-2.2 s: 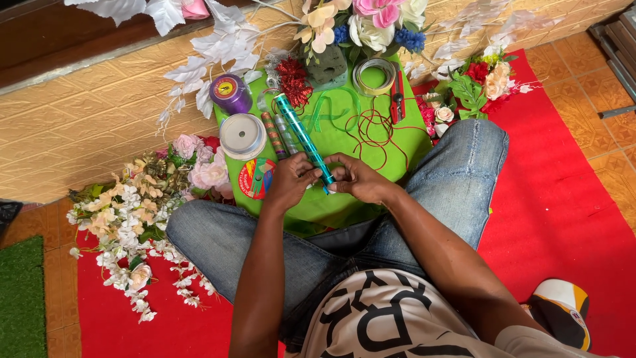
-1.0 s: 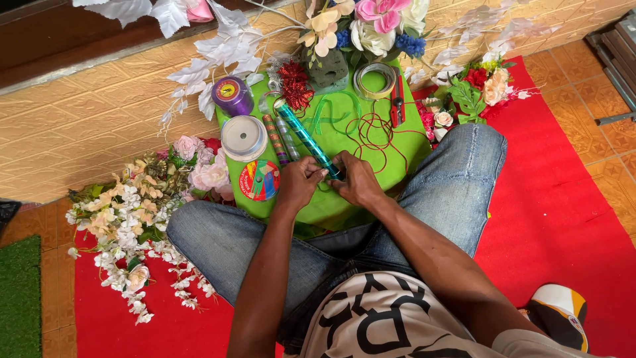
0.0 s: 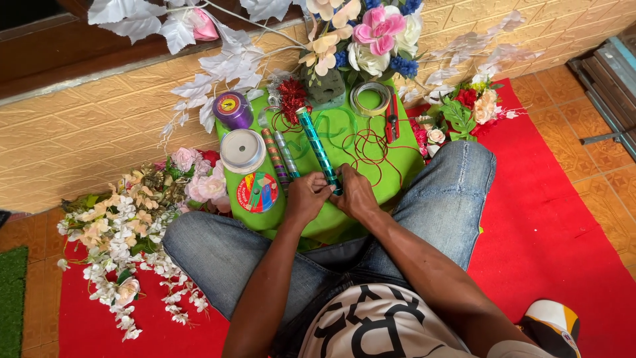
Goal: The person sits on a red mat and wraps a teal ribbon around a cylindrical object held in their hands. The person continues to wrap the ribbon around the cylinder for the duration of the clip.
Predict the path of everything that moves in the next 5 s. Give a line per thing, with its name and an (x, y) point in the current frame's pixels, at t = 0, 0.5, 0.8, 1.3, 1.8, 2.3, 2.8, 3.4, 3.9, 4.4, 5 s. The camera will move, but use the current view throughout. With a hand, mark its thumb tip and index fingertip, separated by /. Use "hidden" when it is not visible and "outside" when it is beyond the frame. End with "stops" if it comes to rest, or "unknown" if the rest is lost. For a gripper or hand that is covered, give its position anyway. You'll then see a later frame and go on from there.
shiny teal wrapped tube: (318, 149) (315, 148) (300, 145) (295, 142) (295, 145) (297, 147) (300, 148) (302, 146) (303, 139) (305, 140) (296, 139)
left hand: (332, 187)/(327, 176) (334, 182)/(324, 175) (324, 176)/(315, 170) (316, 172)/(312, 168) (320, 171)/(314, 169) (323, 171)/(317, 169) (324, 172)/(317, 170) (326, 175)/(323, 170) (335, 181)/(324, 165) (336, 179)/(324, 162) (326, 176)/(318, 160)
right hand: (331, 190)/(338, 176) (333, 186)/(336, 173) (325, 189)/(327, 171) (326, 180)/(325, 170) (328, 178)/(334, 178) (334, 172)/(339, 175) (333, 174)/(338, 176) (329, 183)/(334, 177) (330, 179)/(337, 177) (333, 170)/(338, 176) (346, 159)/(339, 162)

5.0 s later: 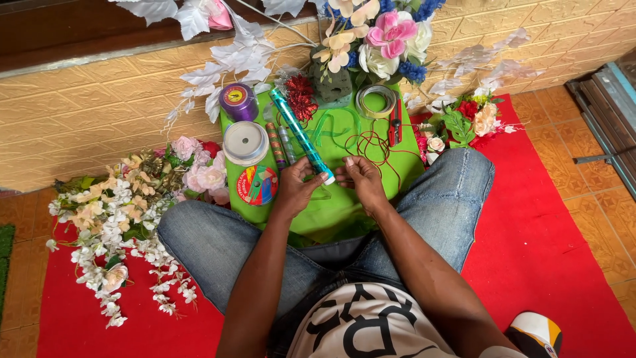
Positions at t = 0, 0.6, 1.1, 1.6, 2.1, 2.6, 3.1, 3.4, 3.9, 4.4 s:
left hand: (328, 174)/(320, 158) (328, 172)/(320, 155) (327, 172)/(321, 158) (330, 174)/(323, 156) (327, 172)/(320, 152) (327, 171)/(322, 154) (330, 173)/(325, 155) (329, 174)/(323, 155) (317, 164)/(318, 154) (319, 163)/(319, 155)
right hand: (348, 159)/(341, 161) (337, 167)/(331, 169) (331, 171)/(327, 172) (331, 173)/(328, 173) (333, 170)/(328, 170) (332, 170)/(330, 170) (336, 168)/(333, 169) (331, 173)/(332, 167) (331, 171)/(331, 167) (331, 171)/(329, 173)

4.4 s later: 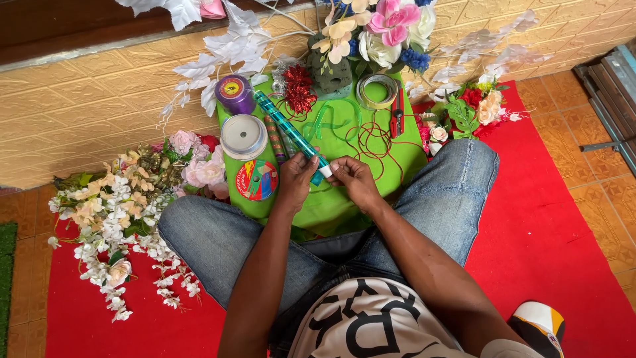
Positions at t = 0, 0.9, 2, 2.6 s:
shiny teal wrapped tube: (293, 133) (303, 131) (329, 144) (332, 150)
teal ribbon strip: (316, 179) (313, 186) (324, 199) (328, 199)
left hand: (318, 157)/(319, 148) (323, 163)/(324, 153) (335, 177)/(338, 171) (340, 185)/(342, 182)
right hand: (331, 165)/(329, 166) (328, 172)/(320, 178) (336, 155)/(331, 152) (330, 151)/(331, 148)

